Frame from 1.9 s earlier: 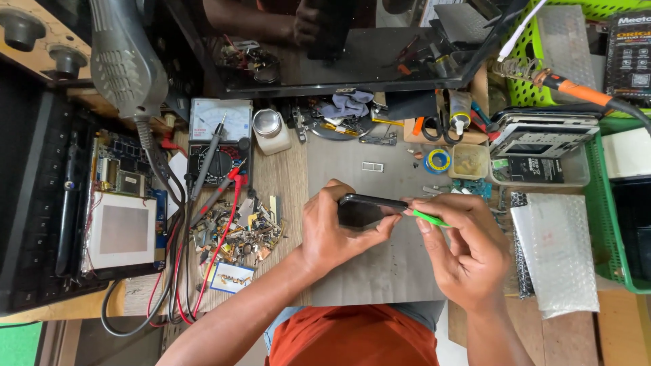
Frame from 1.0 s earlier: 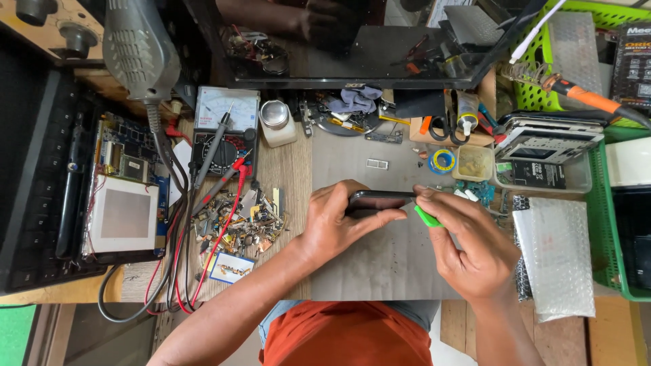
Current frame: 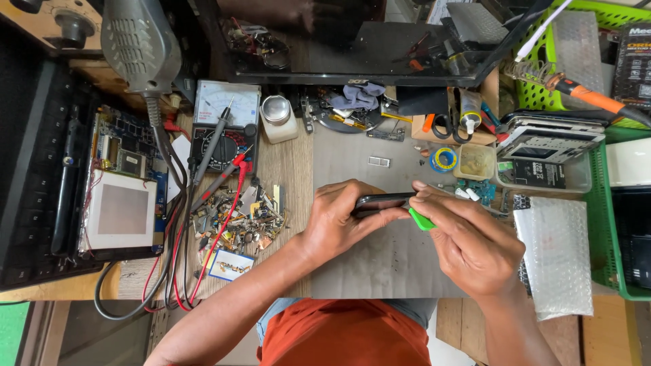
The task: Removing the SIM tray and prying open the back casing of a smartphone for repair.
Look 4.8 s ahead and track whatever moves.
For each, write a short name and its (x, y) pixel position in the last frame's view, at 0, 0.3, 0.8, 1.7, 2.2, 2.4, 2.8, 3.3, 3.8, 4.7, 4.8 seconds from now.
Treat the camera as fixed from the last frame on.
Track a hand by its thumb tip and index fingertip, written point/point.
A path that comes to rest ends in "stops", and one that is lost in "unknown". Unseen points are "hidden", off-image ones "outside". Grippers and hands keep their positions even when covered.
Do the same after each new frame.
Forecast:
black smartphone: (382, 202) (380, 201) (375, 200) (371, 197) (379, 205) (382, 206) (382, 203) (380, 196) (377, 191) (369, 190) (365, 191)
green-handled pry blade: (420, 219) (416, 216) (408, 215) (398, 213) (415, 211) (419, 206) (420, 201) (421, 190) (419, 186) (406, 180) (401, 193)
left hand: (403, 217)/(361, 208) (401, 217)/(361, 207) (397, 214)/(370, 200) (391, 208)/(363, 199) (407, 217)/(373, 202) (407, 219)/(374, 201) (406, 223)/(372, 203) (401, 220)/(367, 194) (398, 208)/(360, 195) (391, 197)/(357, 190) (388, 194)/(346, 191)
right hand: (438, 206)/(416, 199) (431, 204)/(410, 198) (417, 202)/(405, 196) (402, 196)/(396, 193) (422, 208)/(407, 197) (423, 207)/(406, 195) (418, 207)/(405, 189) (420, 198)/(412, 179) (419, 195)/(413, 176) (402, 189)/(402, 173) (401, 191)/(398, 179)

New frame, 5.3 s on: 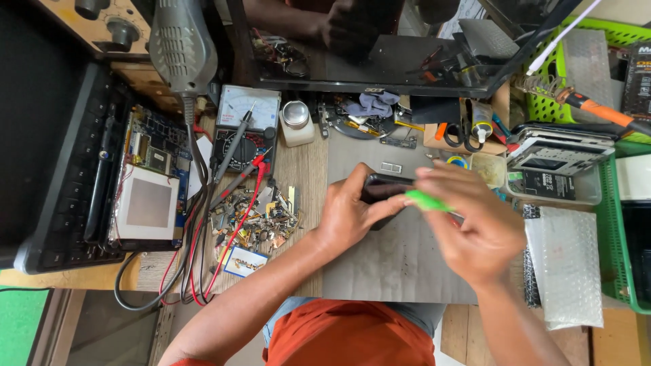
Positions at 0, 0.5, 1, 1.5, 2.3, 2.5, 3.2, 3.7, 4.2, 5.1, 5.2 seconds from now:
black smartphone: (386, 190) (374, 199) (386, 203) (381, 204) (381, 214) (381, 212) (388, 222) (390, 228) (391, 213) (403, 225) (403, 227)
green-handled pry blade: (426, 201) (417, 190) (421, 190) (425, 191) (425, 191) (425, 191) (425, 191) (425, 191) (425, 191) (461, 221) (455, 226)
left hand: (402, 200)/(374, 191) (395, 164)/(379, 171) (399, 179)/(388, 155) (409, 211)/(377, 162) (416, 234)/(382, 180) (408, 230)/(373, 194) (412, 247)/(371, 212) (417, 256)/(375, 217) (421, 232)/(373, 201) (393, 236)/(382, 226) (390, 237)/(383, 228)
right hand: (415, 190)/(418, 186) (418, 196)/(422, 180) (416, 200)/(414, 186) (411, 221)/(408, 211) (417, 227)/(405, 227) (415, 225)/(404, 225) (430, 229)/(408, 218) (432, 242)/(411, 224) (451, 186)/(452, 163) (440, 228)/(449, 219) (436, 231)/(445, 222)

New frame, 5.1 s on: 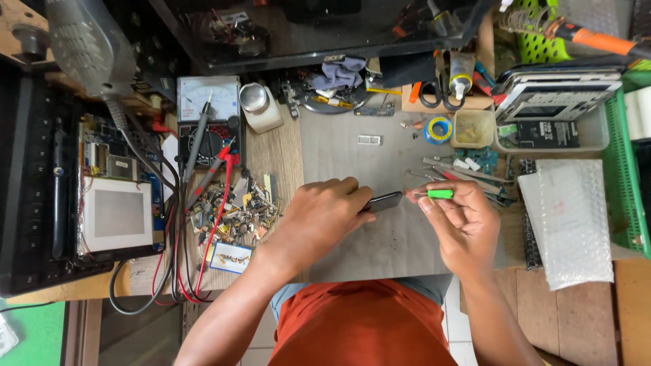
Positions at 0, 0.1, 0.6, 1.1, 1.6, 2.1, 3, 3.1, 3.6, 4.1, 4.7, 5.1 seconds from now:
black smartphone: (381, 202) (384, 204) (384, 203) (387, 202) (387, 203) (386, 203) (382, 202) (381, 203) (383, 205) (386, 202) (382, 188) (347, 171)
green-handled pry blade: (436, 193) (433, 198) (427, 197) (419, 198) (412, 197) (403, 196) (385, 212) (388, 212) (396, 201) (439, 166) (410, 170) (410, 170)
left hand: (372, 215)/(359, 207) (371, 216)/(362, 208) (369, 217)/(363, 208) (370, 213)/(363, 209) (374, 218)/(362, 207) (372, 216)/(363, 205) (373, 215)/(363, 208) (367, 208)/(362, 209) (369, 210)/(362, 209) (375, 219)/(360, 204) (389, 209)/(343, 131) (360, 151)/(302, 134)
right hand: (421, 202)/(430, 190) (419, 205)/(427, 194) (413, 203)/(419, 193) (413, 197)/(410, 195) (418, 200)/(409, 194) (408, 199)/(402, 192) (390, 197)/(379, 196) (397, 196)/(382, 198) (395, 207)/(387, 195) (422, 181)/(418, 155) (416, 203)/(423, 171) (385, 220)/(391, 178)

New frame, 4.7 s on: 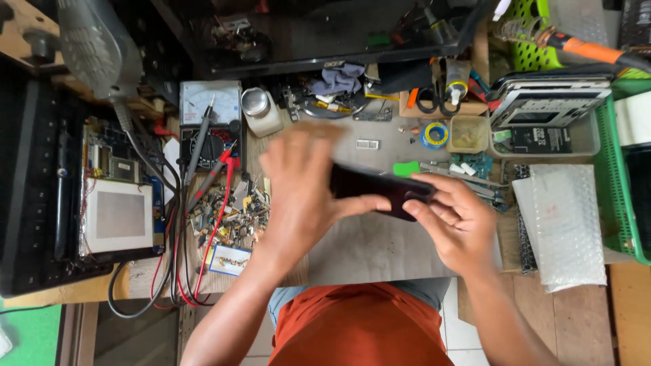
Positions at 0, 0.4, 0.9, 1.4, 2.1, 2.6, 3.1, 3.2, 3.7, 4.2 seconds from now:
black smartphone: (378, 190) (344, 174) (346, 179) (347, 184) (344, 187) (343, 185) (337, 186) (338, 186) (339, 187) (338, 170)
left hand: (385, 211)/(341, 135) (357, 155)/(300, 138) (357, 161)/(302, 148) (361, 174)/(306, 152) (362, 182)/(308, 147) (362, 183)/(314, 140) (339, 170)/(303, 143) (338, 171)/(305, 145) (340, 171)/(305, 145) (338, 145)/(309, 124)
right hand: (411, 206)/(418, 174) (381, 222)/(387, 181) (389, 215)/(388, 183) (396, 223)/(387, 198) (392, 226)/(381, 209) (386, 222)/(371, 205) (409, 216)/(389, 216) (419, 205)/(394, 226) (384, 229)/(378, 208) (399, 194)/(385, 182)

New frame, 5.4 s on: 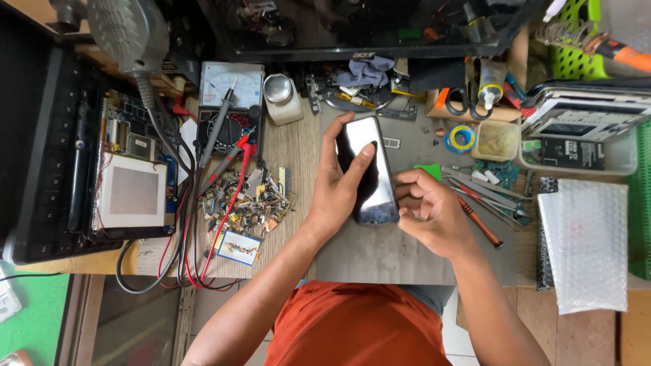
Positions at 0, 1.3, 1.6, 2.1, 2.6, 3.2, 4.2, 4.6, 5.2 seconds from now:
black smartphone: (367, 171) (368, 181) (369, 180) (373, 183) (373, 183) (369, 183) (374, 189) (376, 192) (380, 192)
left hand: (364, 143)/(348, 110) (364, 151)/(352, 122) (363, 154)/(349, 123) (369, 158)/(354, 124) (372, 158)/(356, 124) (368, 162)/(353, 126) (370, 169)/(354, 135) (375, 172)/(358, 136) (407, 199)/(370, 141)
right hand: (405, 214)/(393, 184) (399, 236)/(387, 186) (400, 235)/(384, 184) (404, 229)/(391, 184) (407, 226)/(390, 184) (400, 223)/(385, 188) (396, 203)/(386, 151) (401, 200)/(388, 140) (408, 180)/(399, 153)

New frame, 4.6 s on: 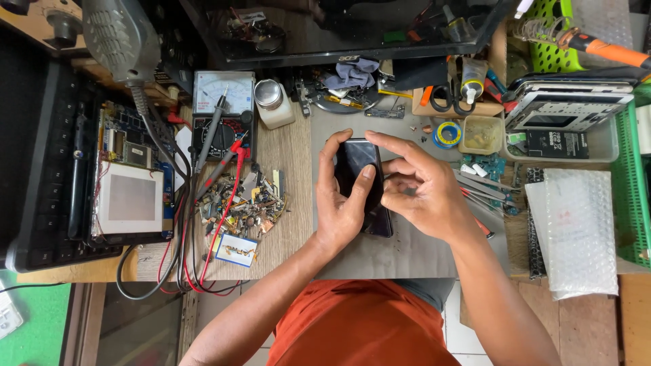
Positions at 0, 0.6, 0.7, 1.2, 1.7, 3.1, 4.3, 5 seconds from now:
black smartphone: (365, 187) (369, 187) (371, 189) (386, 189) (407, 188) (396, 199) (397, 197) (391, 198)
left hand: (363, 168)/(344, 134) (394, 193)/(356, 138) (399, 196)/(362, 141) (411, 211)/(353, 136) (423, 218)/(389, 137) (360, 225)/(333, 169) (343, 199)/(332, 157) (346, 196)/(340, 158)
right hand: (389, 194)/(374, 137) (396, 176)/(386, 149) (404, 175)/(395, 153) (426, 178)/(418, 163) (444, 182)/(442, 167) (451, 233)/(464, 178) (450, 234)/(463, 186) (445, 220)/(451, 192)

